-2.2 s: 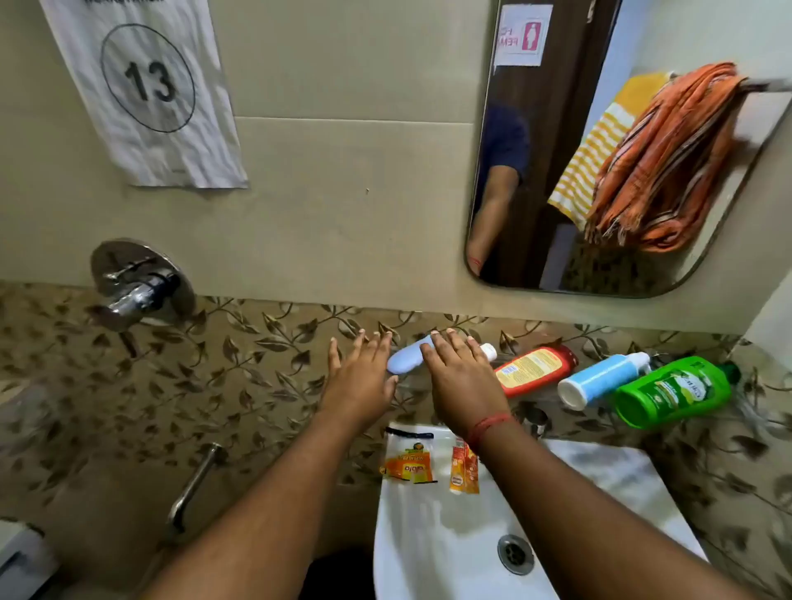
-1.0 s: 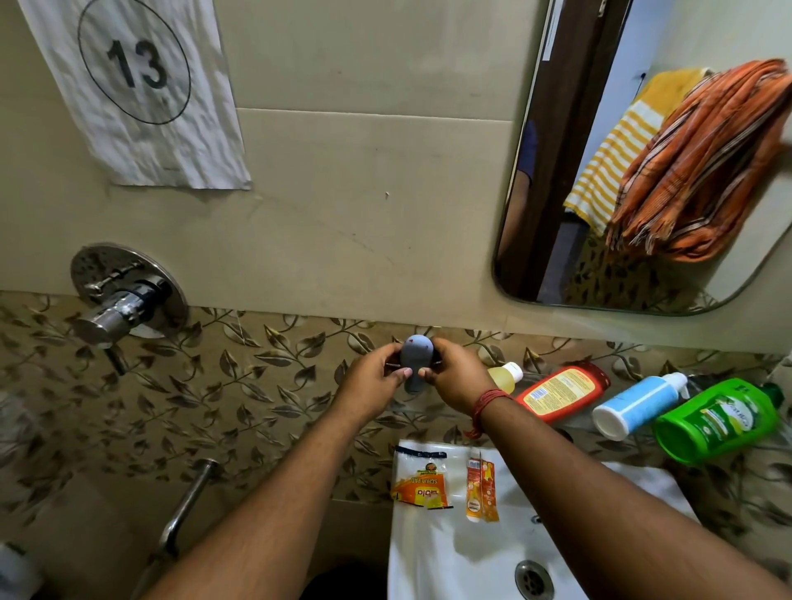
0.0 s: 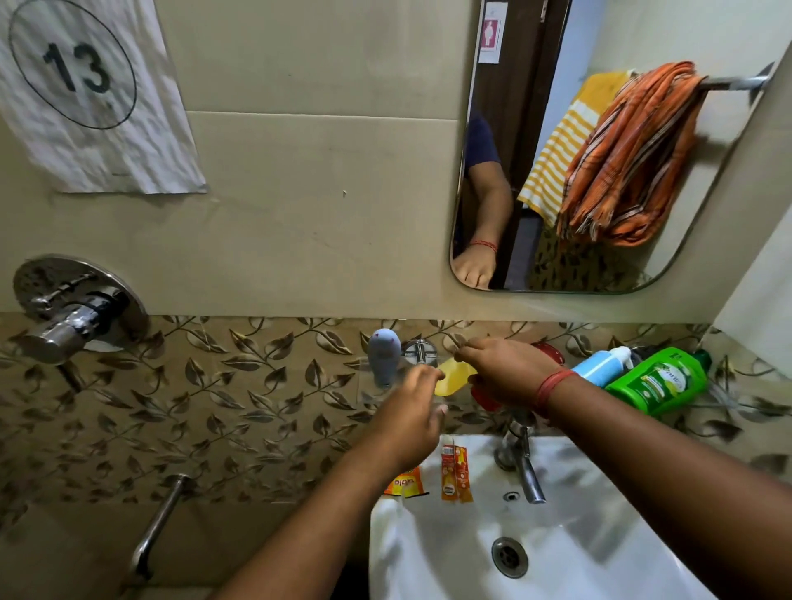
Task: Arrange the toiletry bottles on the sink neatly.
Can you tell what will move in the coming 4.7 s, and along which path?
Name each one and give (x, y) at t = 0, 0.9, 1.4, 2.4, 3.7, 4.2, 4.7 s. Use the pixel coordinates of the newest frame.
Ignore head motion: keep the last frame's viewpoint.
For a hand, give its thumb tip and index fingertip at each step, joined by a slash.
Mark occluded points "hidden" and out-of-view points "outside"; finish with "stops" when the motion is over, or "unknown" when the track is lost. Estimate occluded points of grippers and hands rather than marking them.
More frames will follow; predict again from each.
small yellow squeeze bottle: (453, 375) (443, 343) (447, 351) (449, 353) stops
red shampoo bottle: (489, 395) (489, 395) (489, 395) (489, 395) (513, 374) (531, 331) (528, 338)
left hand: (445, 399)/(447, 369) (436, 362)/(430, 335) (441, 364)/(436, 324) (447, 375)/(435, 327) (507, 419)/(507, 385) (522, 359)/(530, 330) (524, 358)/(518, 332)
right hand: (470, 377)/(451, 350) (461, 344)/(448, 330) (453, 360)/(449, 334) (454, 360)/(451, 328) (513, 428)/(516, 407) (535, 361)/(532, 338) (537, 358)/(531, 337)

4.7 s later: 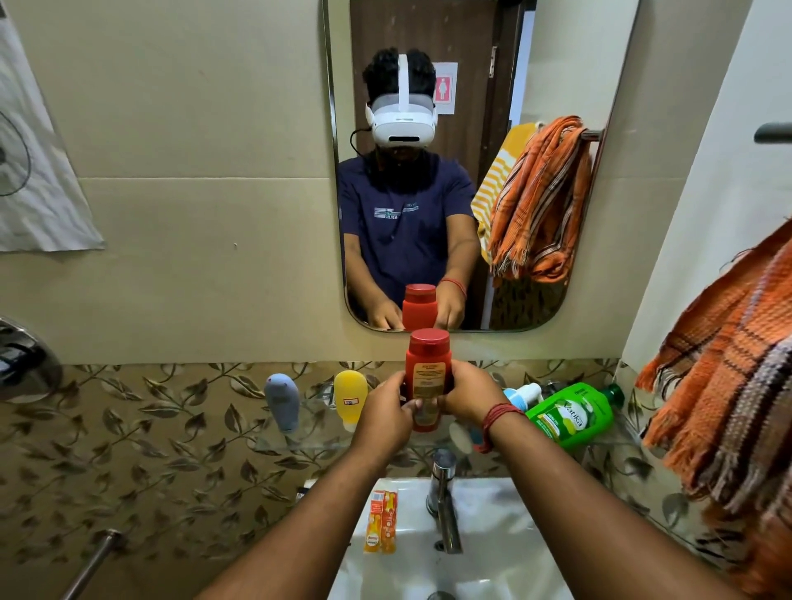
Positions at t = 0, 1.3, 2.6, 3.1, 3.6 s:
light blue bottle with white pump: (515, 401) (490, 407) (506, 378) stops
left hand: (421, 398)/(418, 372) (478, 429)/(463, 423) (505, 420)/(493, 371) (506, 412)/(482, 370) (536, 442)/(522, 424)
right hand: (430, 399)/(428, 376) (478, 445)/(468, 449) (506, 409)/(514, 379) (503, 409)/(519, 383) (539, 436)/(541, 435)

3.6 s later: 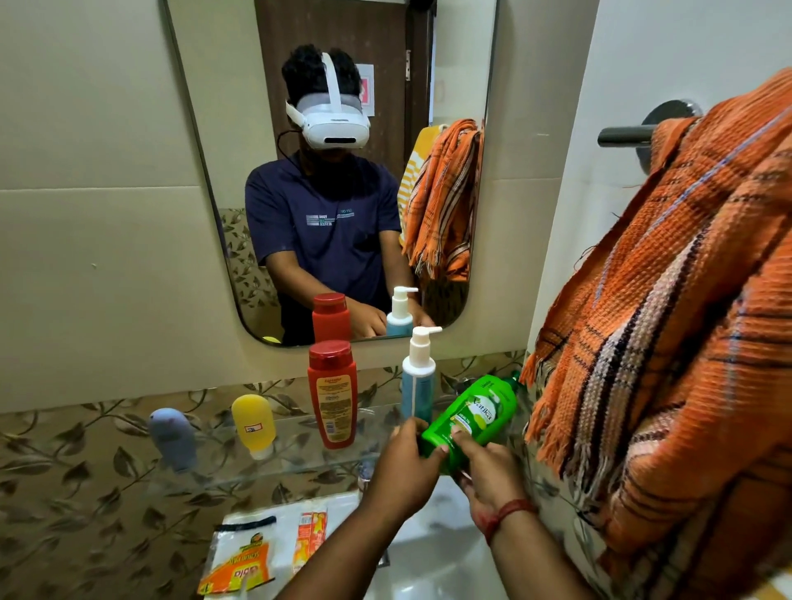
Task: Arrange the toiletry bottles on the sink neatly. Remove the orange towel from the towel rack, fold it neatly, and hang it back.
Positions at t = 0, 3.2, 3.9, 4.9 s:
green pump bottle: (471, 418) (490, 355) stops
orange plaid towel: (668, 322) (734, 312) (687, 378) outside
left hand: (445, 444)/(434, 427) (669, 313)/(650, 283) (671, 310)/(631, 262) (442, 594)/(435, 533)
right hand: (452, 436)/(455, 434) (738, 315)/outside (612, 458)/(689, 407) outside/(472, 538)

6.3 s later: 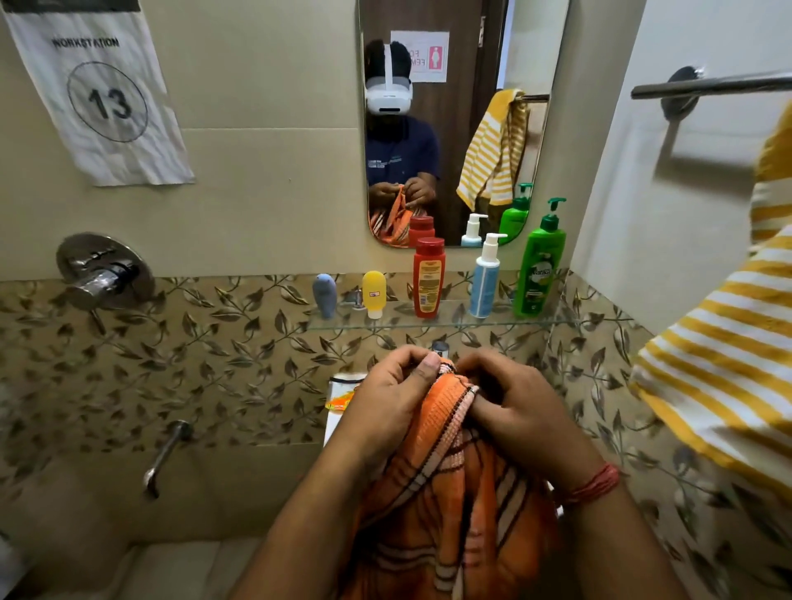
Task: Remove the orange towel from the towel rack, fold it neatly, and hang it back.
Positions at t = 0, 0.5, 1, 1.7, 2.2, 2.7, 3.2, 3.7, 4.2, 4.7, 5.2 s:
orange plaid towel: (448, 495) (520, 475) (554, 494) (499, 498) (489, 455) (483, 456) (523, 453) (502, 440) (485, 411) (461, 399) (474, 428)
left hand: (436, 352)/(449, 366) (488, 356)/(490, 357) (486, 313)/(484, 323) (467, 341)/(490, 347) (358, 352)/(380, 323) (390, 364)/(381, 341) (497, 366)/(468, 289) (460, 341)/(471, 306) (344, 345)/(360, 333) (246, 259)/(246, 269) (484, 327)/(478, 324)
right hand: (451, 388)/(446, 379) (508, 338)/(493, 345) (556, 354)/(567, 347) (469, 364)/(465, 362) (529, 304)/(525, 318) (529, 300)/(509, 312) (490, 316)/(489, 341) (464, 324)/(467, 345) (491, 295)/(494, 319) (498, 280)/(509, 299) (467, 297)/(469, 313)

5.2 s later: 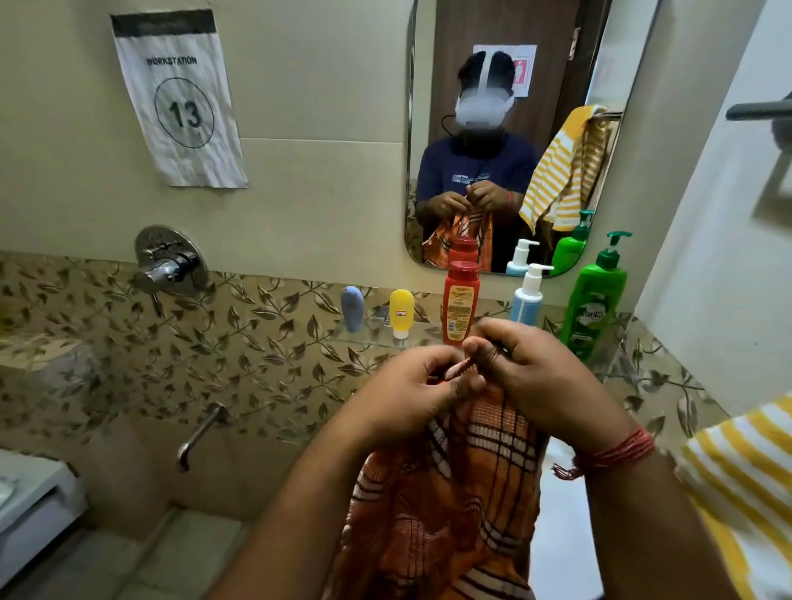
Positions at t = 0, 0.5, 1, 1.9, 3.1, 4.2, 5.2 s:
orange plaid towel: (445, 495) (437, 484) (415, 481) (437, 463) (429, 423) (452, 438) (443, 428)
left hand: (480, 377)/(478, 371) (447, 357)/(437, 361) (449, 347)/(440, 363) (469, 351)/(477, 314) (343, 252)/(352, 253) (473, 333)/(478, 291) (406, 259)/(419, 304)
right hand: (464, 339)/(465, 358) (454, 373)/(464, 378) (445, 376)/(465, 363) (443, 319)/(448, 332) (554, 348)/(520, 319) (463, 293)/(459, 291) (508, 340)/(485, 324)

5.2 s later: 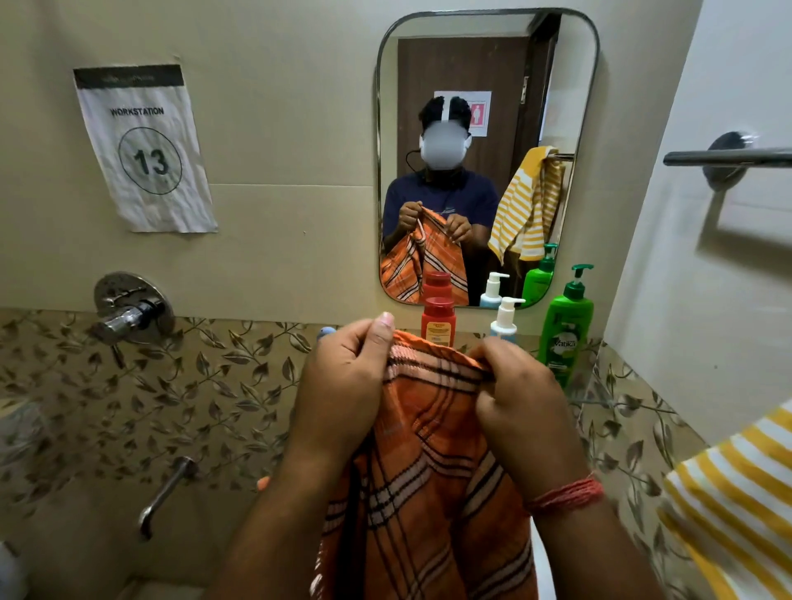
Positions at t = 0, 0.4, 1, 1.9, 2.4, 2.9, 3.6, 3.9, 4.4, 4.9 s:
orange plaid towel: (431, 482) (436, 503) (439, 443) (423, 457) (461, 448) (416, 466) (425, 464) (445, 457) (429, 451) (433, 469)
left hand: (384, 309)/(399, 353) (460, 386)/(463, 333) (375, 296)/(372, 301) (423, 328)/(429, 350) (410, 323)/(418, 342) (444, 343)/(447, 359) (428, 318)/(430, 312) (432, 381)/(434, 371) (405, 325)/(418, 338) (419, 347)/(445, 353)
right hand: (489, 382)/(466, 367) (430, 347)/(429, 362) (524, 363)/(502, 335) (474, 340)/(452, 337) (508, 335)/(496, 330) (457, 363)/(439, 358) (428, 362)/(434, 377) (455, 342)/(459, 361) (445, 335)/(442, 352) (425, 341)/(421, 351)

